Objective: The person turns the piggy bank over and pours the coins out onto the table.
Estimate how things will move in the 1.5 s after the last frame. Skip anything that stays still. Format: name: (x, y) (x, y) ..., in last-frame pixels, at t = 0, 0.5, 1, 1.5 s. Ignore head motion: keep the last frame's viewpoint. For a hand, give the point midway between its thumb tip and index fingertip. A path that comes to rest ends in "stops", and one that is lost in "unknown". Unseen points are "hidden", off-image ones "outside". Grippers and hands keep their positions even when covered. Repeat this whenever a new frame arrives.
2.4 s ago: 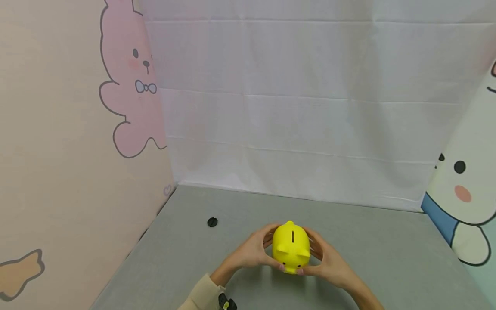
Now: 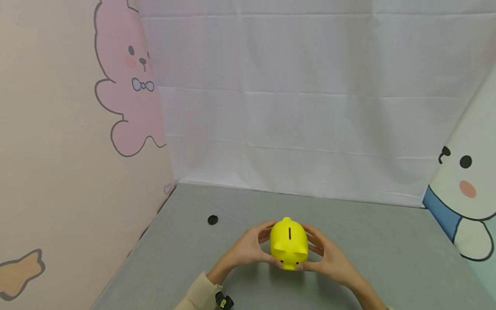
left hand: (281, 241) (281, 241) (280, 231) (280, 237)

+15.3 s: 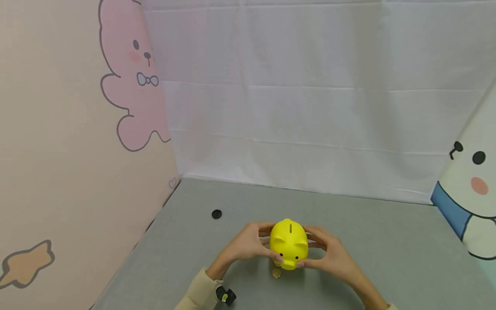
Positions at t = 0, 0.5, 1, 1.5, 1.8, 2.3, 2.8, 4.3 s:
left hand: (281, 239) (281, 236) (283, 229) (280, 236) (283, 234) (281, 237) (280, 235) (284, 239)

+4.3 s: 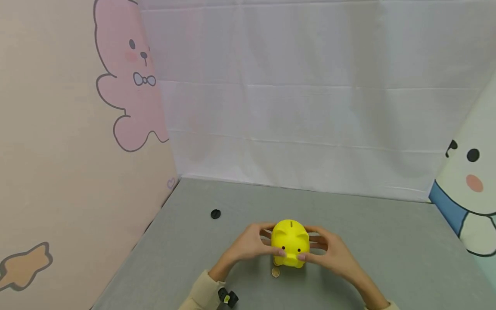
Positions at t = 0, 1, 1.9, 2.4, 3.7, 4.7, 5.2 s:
yellow piggy bank: (291, 243) (290, 238) (291, 242) (290, 247) (286, 240) (242, 238) (227, 239)
left hand: (283, 238) (282, 237) (283, 234) (282, 238) (276, 238) (233, 235) (218, 236)
right hand: (299, 240) (300, 242) (299, 236) (298, 241) (291, 242) (245, 240) (230, 241)

